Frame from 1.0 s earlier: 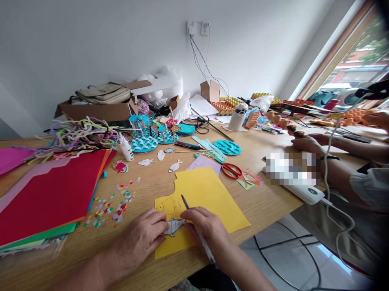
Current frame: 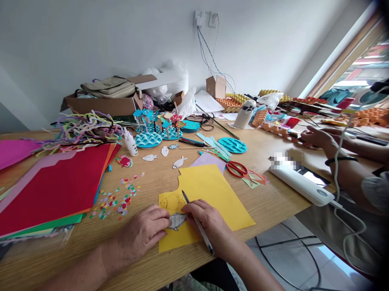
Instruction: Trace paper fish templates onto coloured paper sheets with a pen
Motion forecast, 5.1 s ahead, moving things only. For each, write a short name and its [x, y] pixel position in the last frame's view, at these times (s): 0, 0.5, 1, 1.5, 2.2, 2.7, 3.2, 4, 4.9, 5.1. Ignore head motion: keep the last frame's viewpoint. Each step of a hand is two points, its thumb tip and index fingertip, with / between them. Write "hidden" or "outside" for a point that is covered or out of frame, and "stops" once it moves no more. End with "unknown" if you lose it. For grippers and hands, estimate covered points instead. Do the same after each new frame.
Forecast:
translucent pen with black ends: [198, 222] [195, 224] [205, 210] [208, 212] [198, 217] [197, 217] [194, 219] [189, 227] [197, 218] [199, 220]
white striped paper fish template: [176, 220] [175, 220] [175, 220] [176, 221] [174, 221] [174, 221] [171, 221] [168, 221] [172, 222] [172, 222]
left hand: [163, 229]/[172, 231] [165, 228]/[176, 228] [163, 230]/[172, 230] [165, 225]/[174, 230] [173, 221]/[172, 228] [173, 221]/[172, 228] [172, 219]/[174, 230] stops
right hand: [188, 214]/[180, 216] [184, 215]/[177, 218] [188, 204]/[183, 201] [188, 214]/[186, 213] [187, 227]/[179, 230] [187, 227]/[179, 231] [181, 227]/[174, 230] [172, 228]/[168, 230] [184, 228]/[177, 232] [186, 229]/[179, 233]

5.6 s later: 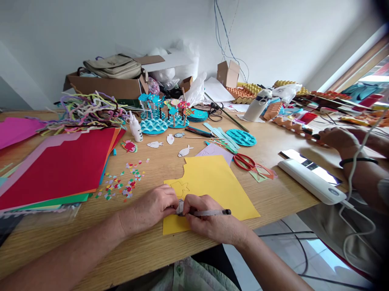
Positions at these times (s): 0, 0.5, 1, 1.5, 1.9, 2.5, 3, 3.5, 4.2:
translucent pen with black ends: [207, 213] [211, 213] [210, 212] [211, 210] [211, 211] [208, 214] [209, 213] [209, 214] [214, 210]
right hand: [193, 218]/[186, 220] [196, 218]/[192, 221] [197, 218]/[193, 220] [198, 217]/[194, 219] [197, 216]/[193, 218] [196, 218]/[190, 218] [197, 218]/[192, 219] [196, 218]/[191, 220] [202, 214]/[197, 215]

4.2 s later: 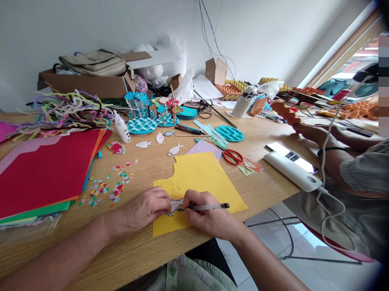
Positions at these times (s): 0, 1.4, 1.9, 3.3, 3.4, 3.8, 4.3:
translucent pen with black ends: [204, 207] [207, 203] [207, 206] [210, 207] [210, 207] [212, 206] [214, 203]
left hand: [168, 206]/[170, 217] [161, 208]/[179, 211] [162, 208]/[180, 210] [163, 208]/[180, 211] [163, 207]/[180, 211] [164, 207]/[183, 210] [163, 206]/[183, 209]
right hand: [192, 212]/[186, 213] [193, 208]/[190, 208] [195, 209]/[191, 209] [198, 210]/[196, 211] [199, 210]/[196, 211] [199, 208]/[198, 211] [199, 206]/[198, 208]

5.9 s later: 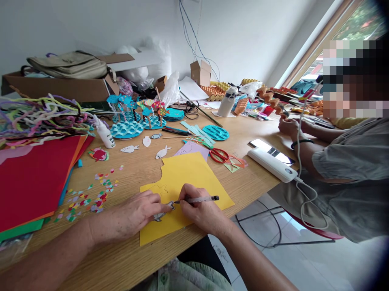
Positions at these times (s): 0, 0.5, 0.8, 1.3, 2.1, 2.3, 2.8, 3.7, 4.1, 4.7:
translucent pen with black ends: [197, 200] [196, 200] [194, 200] [190, 200] [188, 201] [186, 201] [181, 202] stops
left hand: [153, 213]/[172, 214] [153, 213]/[173, 213] [152, 213]/[172, 213] [151, 213]/[168, 217] [156, 217]/[169, 213] [158, 218]/[169, 213] [156, 218]/[167, 215] [152, 213]/[167, 211] [149, 213]/[164, 214] [143, 216]/[166, 212]
right hand: [184, 203]/[183, 205] [183, 202]/[182, 203] [182, 203]/[180, 203] [179, 205]/[177, 206] [177, 204]/[175, 206] [175, 205]/[173, 206] [170, 206]/[167, 208] [171, 204]/[169, 205] stops

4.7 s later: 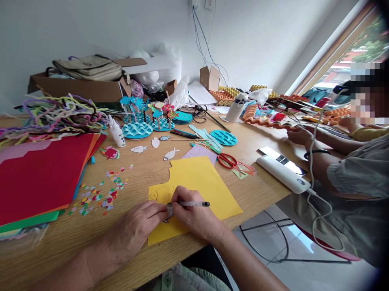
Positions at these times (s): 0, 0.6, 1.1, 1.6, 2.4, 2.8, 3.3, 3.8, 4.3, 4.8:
translucent pen with black ends: [189, 204] [187, 204] [185, 204] [190, 202] [186, 203] [182, 203] [177, 203] [174, 203] [173, 203] [186, 199]
white striped paper fish template: [169, 212] [167, 212] [166, 213] [167, 212] [166, 213] [162, 213] [158, 214] [157, 214] [156, 215] [164, 213]
left hand: [152, 216]/[174, 214] [148, 219]/[171, 214] [149, 223]/[173, 214] [146, 226]/[171, 217] [151, 226]/[168, 215] [150, 225]/[166, 216] [150, 229]/[159, 224] [150, 229]/[157, 224] [148, 227]/[158, 223] [148, 223]/[166, 214]
right hand: [178, 205]/[175, 207] [175, 206]/[172, 208] [174, 208]/[171, 210] [177, 205]/[175, 206] [174, 208]/[171, 208] [170, 209]/[167, 210] [163, 211]/[161, 212] [162, 212]/[159, 213] [162, 216]/[159, 216] [173, 206]/[170, 207]

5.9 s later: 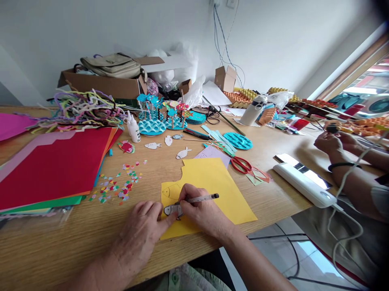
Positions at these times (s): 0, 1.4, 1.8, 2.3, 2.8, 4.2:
translucent pen with black ends: [198, 199] [204, 206] [218, 220] [203, 230] [193, 224] [204, 224]
left hand: [158, 219]/[178, 210] [160, 218]/[177, 212] [172, 217]/[182, 220] [173, 205]/[175, 216] [168, 206]/[171, 217] [173, 206]/[175, 215]
right hand: [185, 205]/[182, 205] [185, 201]/[183, 203] [197, 206]/[195, 208] [184, 222]/[181, 225] [176, 219]/[173, 220] [187, 224]/[185, 226]

